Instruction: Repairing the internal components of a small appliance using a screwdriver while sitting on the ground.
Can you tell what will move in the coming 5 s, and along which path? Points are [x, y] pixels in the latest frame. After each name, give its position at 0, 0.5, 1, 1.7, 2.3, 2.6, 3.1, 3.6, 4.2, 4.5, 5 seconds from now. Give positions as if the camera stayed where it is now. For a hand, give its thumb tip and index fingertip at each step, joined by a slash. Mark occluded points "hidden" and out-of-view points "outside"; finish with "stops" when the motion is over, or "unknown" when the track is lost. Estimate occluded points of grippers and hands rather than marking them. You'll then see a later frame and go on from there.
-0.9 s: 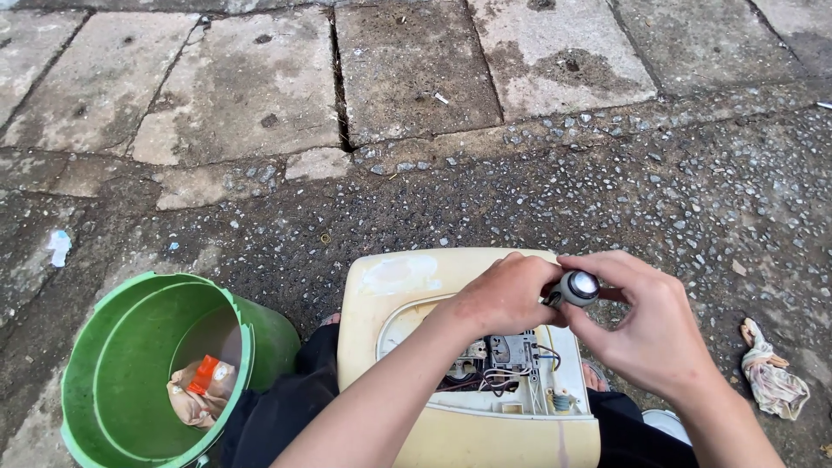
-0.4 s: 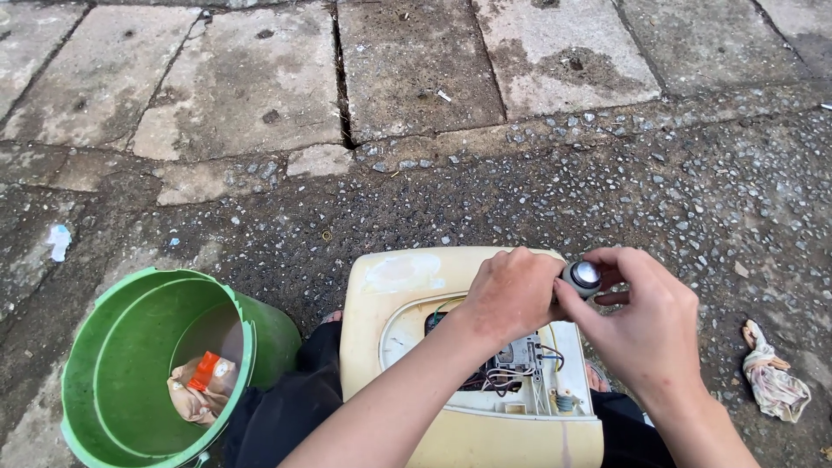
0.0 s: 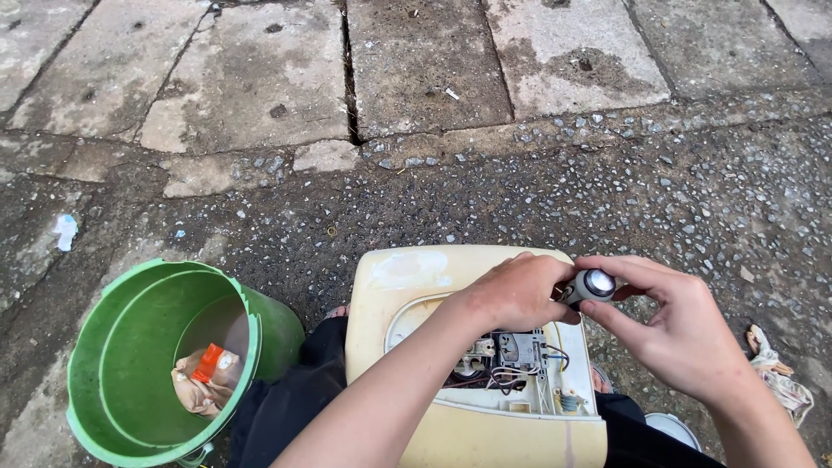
grey and black screwdriver with chrome cap: [588, 287] [584, 286] [598, 280] [599, 285] [592, 281] [595, 282] [604, 291] [593, 283] [589, 280] [593, 274] [595, 276]
left hand: [567, 320]/[572, 299] [564, 318]/[567, 299] [577, 317]/[580, 291] [589, 315]/[582, 296] [567, 317]/[575, 280] [584, 315]/[570, 289] [575, 319]/[575, 311] [568, 309]/[572, 294] [587, 318]/[582, 295] [594, 320]/[578, 291] [588, 310]/[585, 286]
right hand: [591, 311]/[582, 266] [588, 310]/[577, 262] [601, 300]/[600, 252] [610, 294]/[600, 260] [611, 291]/[598, 267] [583, 294]/[600, 270] [578, 279]/[600, 263] [601, 297]/[588, 277] [601, 305]/[586, 254] [602, 281]/[626, 277] [592, 275]/[628, 266]

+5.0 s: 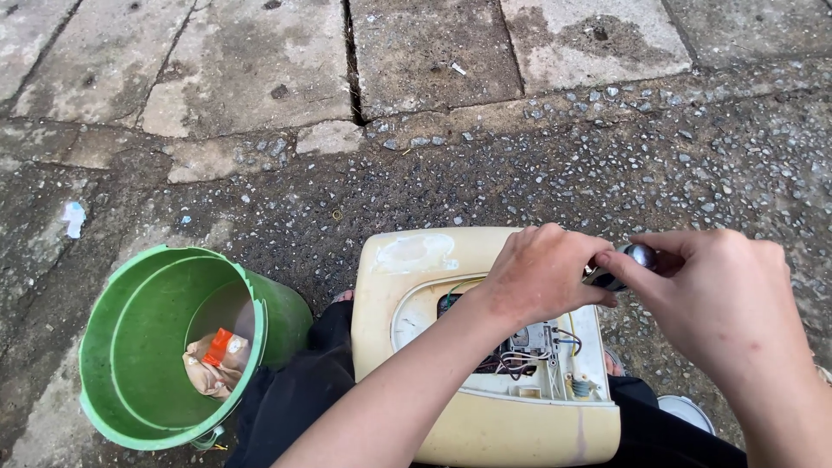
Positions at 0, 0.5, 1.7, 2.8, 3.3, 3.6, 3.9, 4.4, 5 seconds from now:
grey and black screwdriver with chrome cap: [618, 266] [616, 265] [610, 273] [606, 264] [612, 266] [610, 271] [608, 267] [593, 272] [592, 259]
left hand: [609, 302]/[606, 276] [608, 301]/[592, 275] [592, 316]/[589, 284] [594, 301]/[590, 277] [601, 309]/[591, 279] [591, 307]/[589, 289] [594, 310]/[593, 275] [584, 316]/[574, 286] [586, 299]/[582, 285]
right hand: [615, 265]/[654, 255] [615, 266]/[659, 257] [618, 290]/[620, 258] [623, 288]/[617, 241] [618, 283]/[624, 245] [631, 296]/[608, 246] [621, 289]/[611, 243] [613, 300]/[591, 252] [616, 287]/[588, 222]

